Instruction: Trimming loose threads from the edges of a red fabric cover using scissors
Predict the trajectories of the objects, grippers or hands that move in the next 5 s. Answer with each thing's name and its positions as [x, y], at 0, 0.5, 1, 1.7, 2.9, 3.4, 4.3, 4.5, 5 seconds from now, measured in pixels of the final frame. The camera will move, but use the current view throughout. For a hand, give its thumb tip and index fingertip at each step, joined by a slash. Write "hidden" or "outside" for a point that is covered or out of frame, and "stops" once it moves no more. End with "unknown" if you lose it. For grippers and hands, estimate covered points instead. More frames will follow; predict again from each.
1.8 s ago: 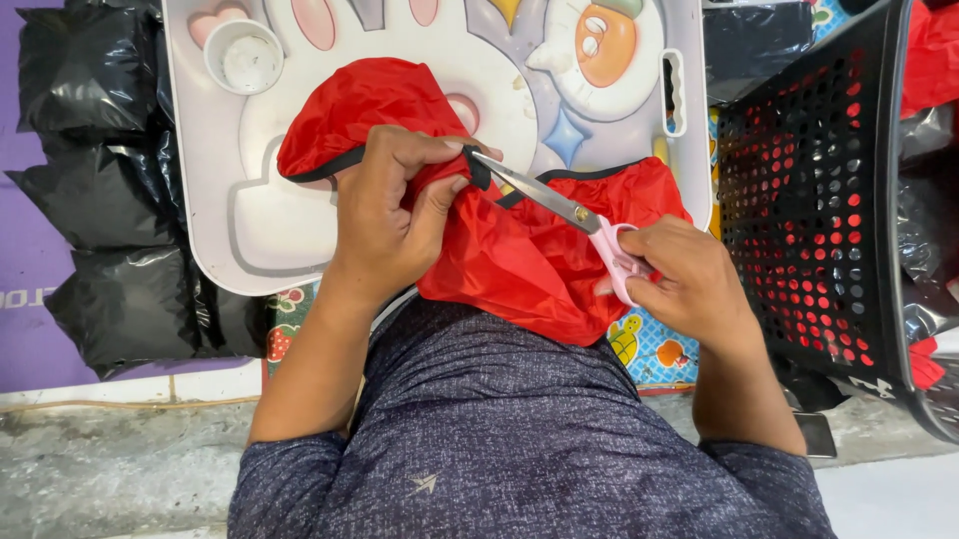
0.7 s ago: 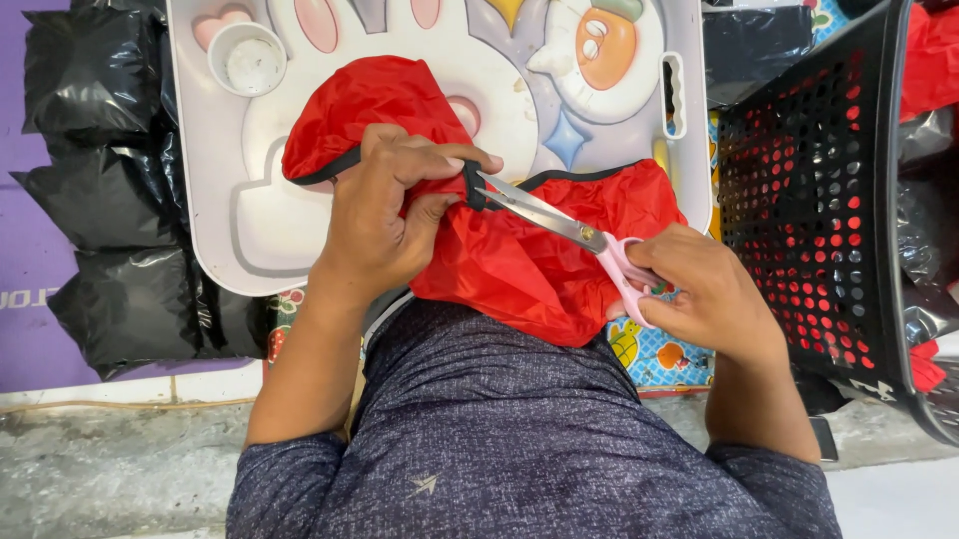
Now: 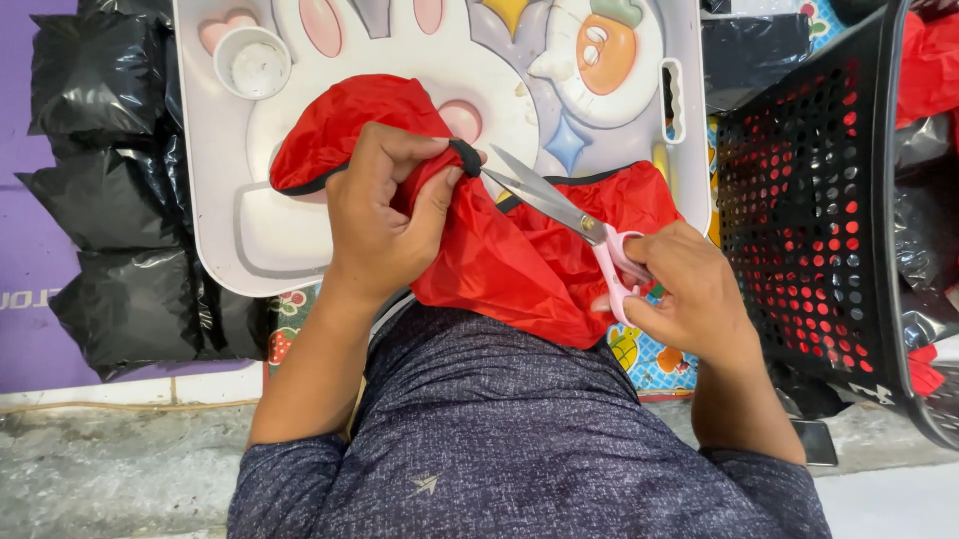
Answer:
red fabric cover with black trim: [487, 247] [484, 247] [480, 250] [479, 251] [467, 245] [466, 246] [468, 252] stops
left hand: [447, 161]/[437, 144] [443, 171]/[436, 156] [450, 175]/[445, 158] [450, 180]/[446, 163] [445, 156]/[425, 131] [439, 162]/[425, 135] [448, 181]/[434, 147] [447, 181]/[433, 148] [452, 189]/[450, 155]
right hand: [615, 290]/[618, 261] [614, 289]/[616, 260] [622, 287]/[619, 262] [629, 297]/[619, 269] [620, 283]/[631, 253] [616, 296]/[611, 263] [618, 299]/[612, 269] [633, 300]/[624, 275] [629, 303]/[623, 278]

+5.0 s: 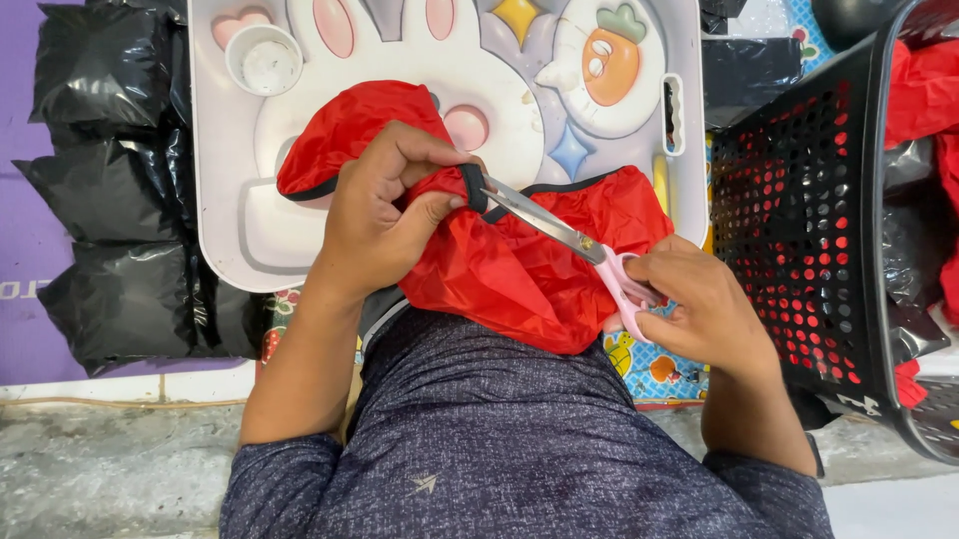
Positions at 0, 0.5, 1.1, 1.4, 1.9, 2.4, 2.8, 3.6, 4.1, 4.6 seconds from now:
pink-handled scissors: [587, 247] [609, 239] [598, 241] [600, 240] [601, 239] [600, 238] [611, 239] [598, 244] [622, 239] [593, 244]
left hand: [466, 189]/[466, 155] [465, 188]/[468, 160] [473, 197]/[464, 171] [463, 203]/[463, 180] [440, 205]/[454, 186] [441, 207]/[454, 185] [443, 206]/[452, 179] [439, 219]/[452, 193] stops
right hand: [630, 308]/[625, 284] [637, 302]/[631, 282] [638, 301]/[631, 277] [643, 294]/[634, 271] [661, 277]/[672, 291] [653, 280]/[661, 281] [644, 295]/[669, 299] [657, 289]/[668, 297] [646, 297]/[665, 295] [643, 285]/[654, 288]

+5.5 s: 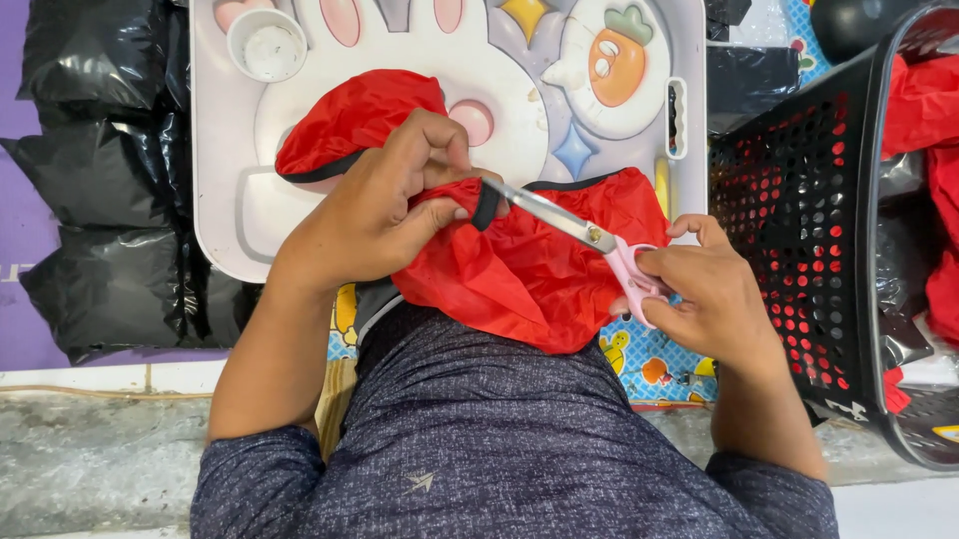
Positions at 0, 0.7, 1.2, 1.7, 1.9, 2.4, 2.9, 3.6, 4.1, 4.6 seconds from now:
pink-handled scissors: [596, 237] [601, 238] [601, 245] [611, 236] [625, 224] [614, 232] [590, 232] [581, 234] [581, 235] [576, 246]
left hand: [452, 201]/[461, 169] [456, 204]/[478, 173] [448, 209]/[476, 170] [446, 207]/[474, 174] [452, 194]/[487, 161] [466, 167]/[461, 158] [467, 162]/[448, 157] [464, 168]/[450, 158] [470, 170]/[452, 164] [462, 163]/[453, 154]
right hand: [648, 278]/[654, 288] [655, 290]/[674, 298] [660, 293]/[661, 295] [650, 277]/[660, 288] [645, 280]/[670, 284] [655, 287]/[656, 270] [610, 292]/[632, 279] [631, 295]/[626, 289] [624, 287]/[616, 287] [577, 333]/[618, 312]

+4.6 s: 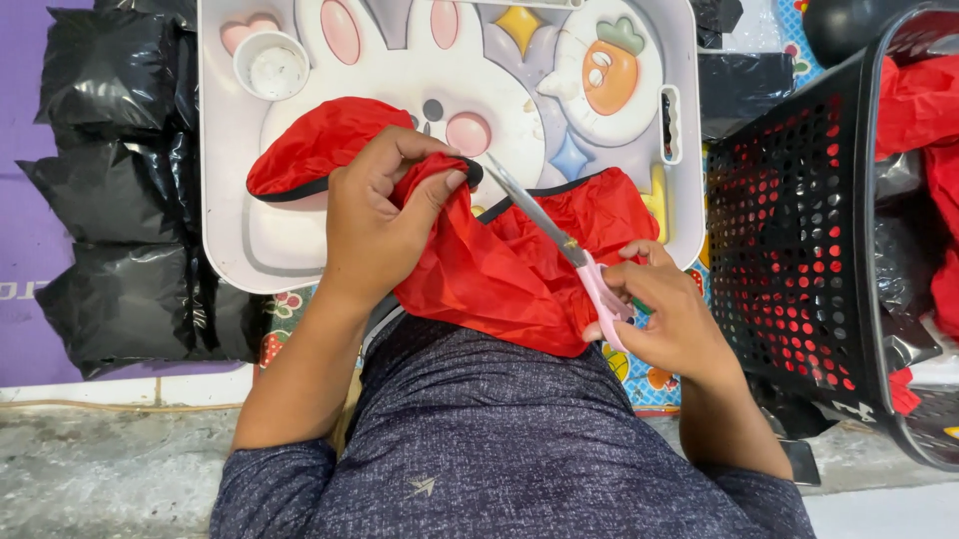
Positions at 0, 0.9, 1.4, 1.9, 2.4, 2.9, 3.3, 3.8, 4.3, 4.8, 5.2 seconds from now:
red fabric cover with black trim: [474, 249] [474, 253] [474, 257] [474, 256] [471, 257] [466, 251] [492, 238] [515, 225] [531, 218] [539, 216] [573, 237]
pink-handled scissors: [572, 250] [570, 253] [567, 255] [584, 252] [567, 260] [570, 244] [688, 199] [745, 220] hidden hidden hidden
left hand: [456, 171]/[447, 162] [472, 181]/[478, 162] [466, 184]/[482, 167] [454, 182]/[474, 161] [446, 186]/[466, 164] [455, 183]/[464, 145] [459, 160]/[443, 124] [424, 43]/[424, 45] [438, 56]/[459, 38] [466, 115]/[471, 29] [531, 176]/[558, 119]
right hand: [575, 336]/[616, 314] [609, 310]/[599, 290] [601, 313]/[591, 291] [603, 318]/[604, 297] [616, 317]/[600, 300] [611, 305]/[608, 279] [669, 263]/[673, 258] [710, 253]/[728, 258] [619, 299]/[624, 304] [752, 236]/[759, 242] [583, 163]/[579, 158]

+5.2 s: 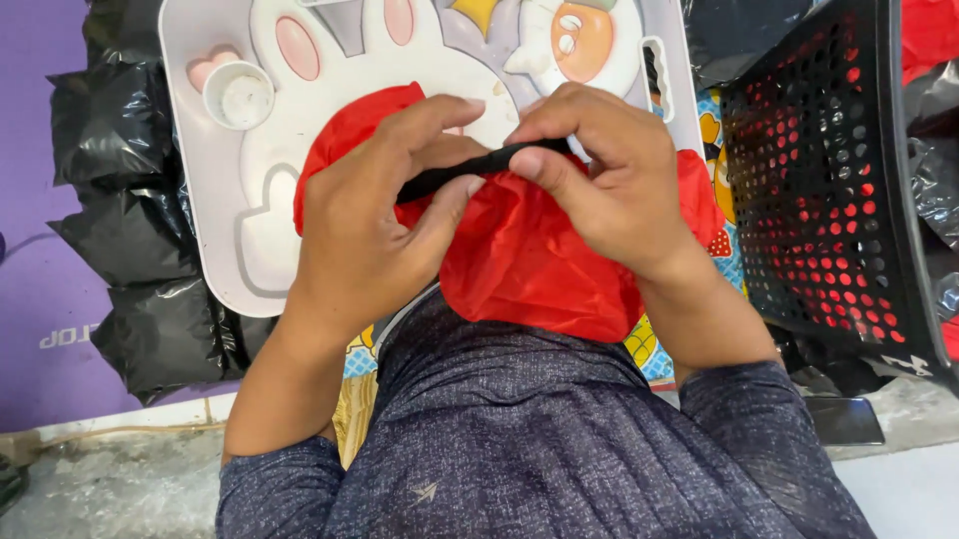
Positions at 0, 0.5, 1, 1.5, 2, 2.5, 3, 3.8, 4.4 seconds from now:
red fabric cover with black trim: [517, 232] [503, 216] [497, 229] [490, 231] [483, 239] [474, 230] [488, 190] [466, 222] [474, 192]
left hand: [463, 175]/[466, 115] [414, 190]/[404, 185] [343, 201]/[353, 225] [319, 186]/[321, 213] [307, 198]/[304, 220] [313, 200]/[319, 215] [291, 207]/[310, 215] [285, 193]/[281, 214] [275, 199]/[328, 175]
right hand: [515, 153]/[515, 147] [549, 101]/[553, 112] [555, 73]/[559, 81] [548, 109]/[532, 114] [538, 129]/[513, 126] [540, 122]/[534, 109] [586, 46]/[576, 30] [495, 112]/[507, 118] [537, 23]/[546, 54]

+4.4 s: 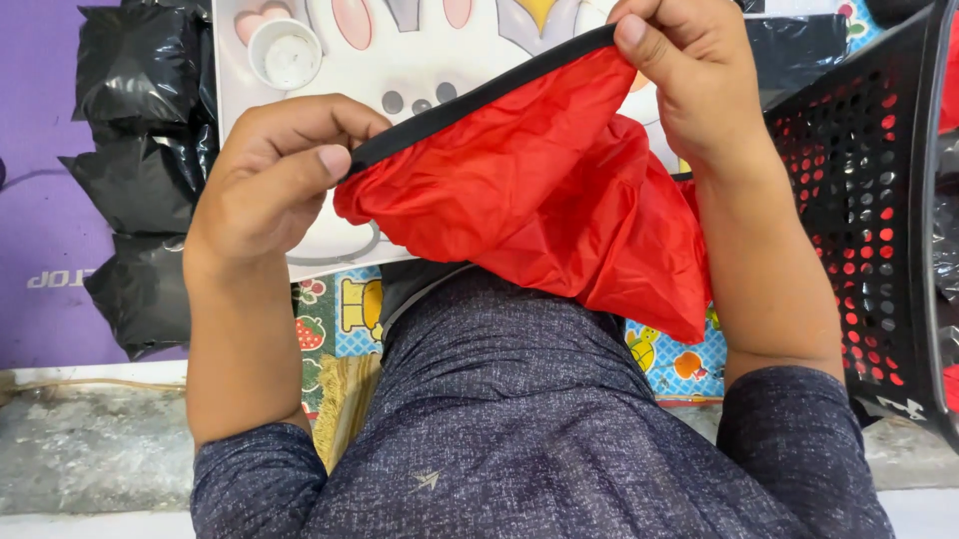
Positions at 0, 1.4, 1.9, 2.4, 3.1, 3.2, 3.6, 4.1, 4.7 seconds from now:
red fabric cover with black trim: [532, 180] hidden [439, 90] [442, 72] [468, 50] [470, 52] [450, 42] [446, 55] [434, 66]
right hand: [621, 20]/[619, 53] [742, 98]/[760, 72] [623, 164]/[630, 142] [730, 139]/[731, 137] [743, 139]/[750, 133] [741, 143]/[750, 139] [689, 182]/[684, 168] [664, 187]/[674, 169] [654, 195]/[635, 179]

